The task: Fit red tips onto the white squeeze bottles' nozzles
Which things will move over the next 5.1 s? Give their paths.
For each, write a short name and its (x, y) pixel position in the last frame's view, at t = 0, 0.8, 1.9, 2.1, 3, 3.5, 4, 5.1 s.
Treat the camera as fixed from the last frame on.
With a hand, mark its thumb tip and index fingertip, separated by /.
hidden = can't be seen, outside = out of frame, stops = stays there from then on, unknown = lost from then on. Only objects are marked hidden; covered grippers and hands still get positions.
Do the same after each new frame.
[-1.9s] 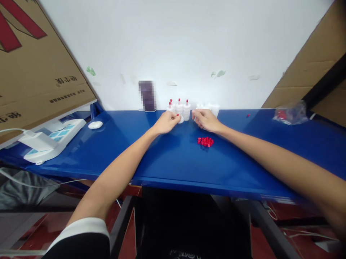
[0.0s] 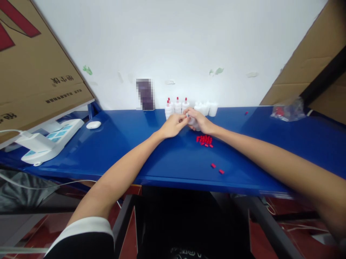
left hand: (190, 118)/(188, 129) (184, 117)/(172, 124) (194, 137)/(181, 140) (196, 138)/(181, 139) (187, 137)/(180, 140) (186, 126)/(178, 132) (186, 128)/(179, 131) (191, 123)/(183, 126)
right hand: (187, 112)/(186, 117) (190, 113)/(189, 120) (194, 125)/(191, 122) (193, 124)/(192, 120) (191, 123)/(189, 123) (192, 119)/(194, 125) (189, 122)/(193, 130) (189, 119)/(196, 129)

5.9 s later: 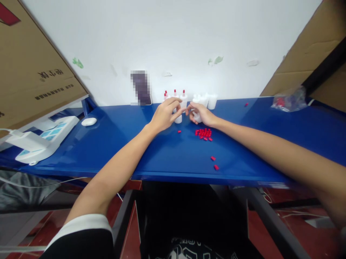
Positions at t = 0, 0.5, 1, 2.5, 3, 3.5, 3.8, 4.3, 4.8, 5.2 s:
white squeeze bottle: (197, 117) (197, 116) (196, 116) hidden (195, 116) (193, 114) (192, 113) (191, 111) stops
left hand: (185, 108)/(180, 112) (185, 112)/(180, 115) (185, 109)/(179, 111) (189, 118)/(189, 119) (175, 100)/(173, 102) (185, 120)/(176, 123) (180, 133)/(176, 135) (194, 135)/(194, 132) (187, 118)/(191, 116) (184, 113)/(187, 111)
right hand: (189, 100)/(187, 114) (187, 102)/(187, 115) (187, 104)/(187, 115) (188, 116)/(187, 115) (185, 108)/(187, 114) (186, 109)/(187, 116) (186, 109)/(188, 117) (187, 116)/(182, 114) (183, 109)/(181, 109) (183, 112)/(182, 109)

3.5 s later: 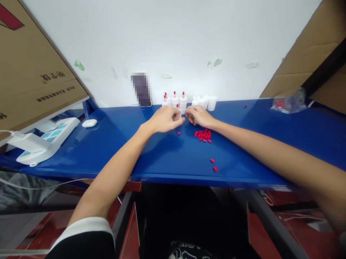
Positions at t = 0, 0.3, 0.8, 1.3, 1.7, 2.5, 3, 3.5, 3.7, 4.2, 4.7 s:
white squeeze bottle: (178, 115) (178, 115) (178, 115) (178, 115) (178, 115) (178, 115) (178, 115) (178, 115) (178, 115) (174, 107) (174, 107)
white squeeze bottle: (193, 116) (192, 115) (191, 113) (191, 111) (192, 111) (189, 111) (187, 110) (194, 107) (194, 107) (195, 107) (192, 114)
small red tip: (177, 106) (177, 106) (177, 106) (177, 106) (177, 106) (177, 106) hidden hidden hidden (175, 101) (172, 97)
left hand: (184, 121)/(176, 125) (180, 134)/(175, 137) (194, 137)/(194, 134) (187, 120)/(191, 118) (183, 114)/(187, 113) (185, 115)/(189, 115) (186, 108)/(185, 108) (176, 95)/(175, 99) (176, 97)/(175, 101) (183, 114)/(175, 122) (182, 122)/(182, 120)
right hand: (186, 111)/(187, 117) (186, 111)/(187, 119) (187, 118)/(182, 115) (183, 110)/(180, 111) (183, 114)/(182, 111) (183, 114)/(180, 108) (186, 106)/(184, 105) (199, 102)/(200, 98) (195, 103)/(195, 99) (199, 100)/(196, 102) (190, 106)/(193, 107)

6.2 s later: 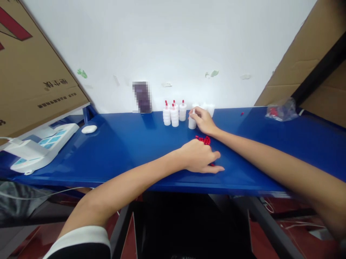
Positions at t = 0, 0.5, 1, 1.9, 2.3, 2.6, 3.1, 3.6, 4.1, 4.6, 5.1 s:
small red tip: (212, 164) hidden hidden (183, 126) (183, 123) (183, 123) (183, 123) (182, 122) (180, 122) (182, 121) (184, 120)
left hand: (223, 170)/(209, 158) (221, 158)/(212, 147) (217, 159)/(205, 154) (184, 117)/(180, 129) (184, 116)/(181, 127) (185, 116)/(182, 127) (183, 116)/(181, 127) (182, 116)/(180, 126) (179, 115)/(181, 122) (188, 118)/(184, 120) (184, 122)/(183, 122)
right hand: (190, 115)/(190, 116) (190, 115)/(189, 117) (189, 114)/(189, 116) (186, 124)/(182, 122) (185, 125)/(185, 125) (184, 125)/(184, 125) (184, 124)/(183, 123) (185, 124)/(184, 123) (185, 122)/(185, 122) (186, 122)/(186, 123) (184, 123)/(187, 126)

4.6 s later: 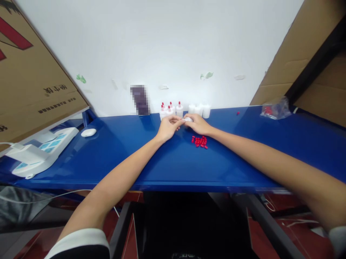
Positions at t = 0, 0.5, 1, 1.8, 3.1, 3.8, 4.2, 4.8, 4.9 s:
left hand: (185, 119)/(182, 121) (182, 123)/(180, 123) (182, 124)/(181, 124) (184, 119)/(178, 126) (183, 112)/(187, 115) (188, 119)/(182, 130) (185, 122)/(181, 125) (185, 126)/(188, 125) (184, 126)/(189, 123)
right hand: (183, 123)/(184, 124) (182, 124)/(184, 127) (182, 124)/(184, 126) (187, 116)/(190, 125) (180, 122)/(184, 124) (189, 112)/(191, 123) (183, 120)/(185, 126) (183, 125)/(185, 129) (184, 123)/(184, 128)

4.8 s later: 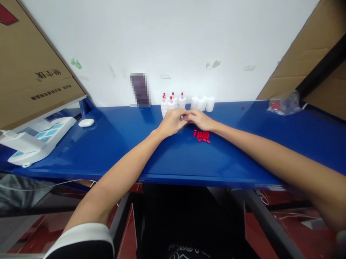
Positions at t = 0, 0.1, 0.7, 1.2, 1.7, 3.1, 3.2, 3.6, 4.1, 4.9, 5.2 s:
white squeeze bottle: (192, 118) (192, 118) (193, 118) (198, 114) (196, 116) (194, 118) (194, 118) (194, 118) (194, 117) (193, 119) hidden
left hand: (186, 119)/(190, 118) (186, 119)/(191, 116) (188, 112)/(189, 110) (180, 108)/(180, 108) (188, 115)/(185, 122) (191, 114)/(191, 114) (191, 114)/(190, 113) (191, 114)/(190, 113) (191, 116)/(191, 115) (190, 118)/(193, 117) (190, 119)/(195, 114)
right hand: (184, 118)/(186, 122) (186, 116)/(186, 121) (186, 108)/(188, 119) (193, 100)/(193, 112) (190, 108)/(193, 118) (189, 113)/(189, 114) (189, 113)/(189, 114) (189, 113)/(190, 114) (190, 115)/(189, 114) (190, 114)/(190, 117) (190, 115)/(187, 119)

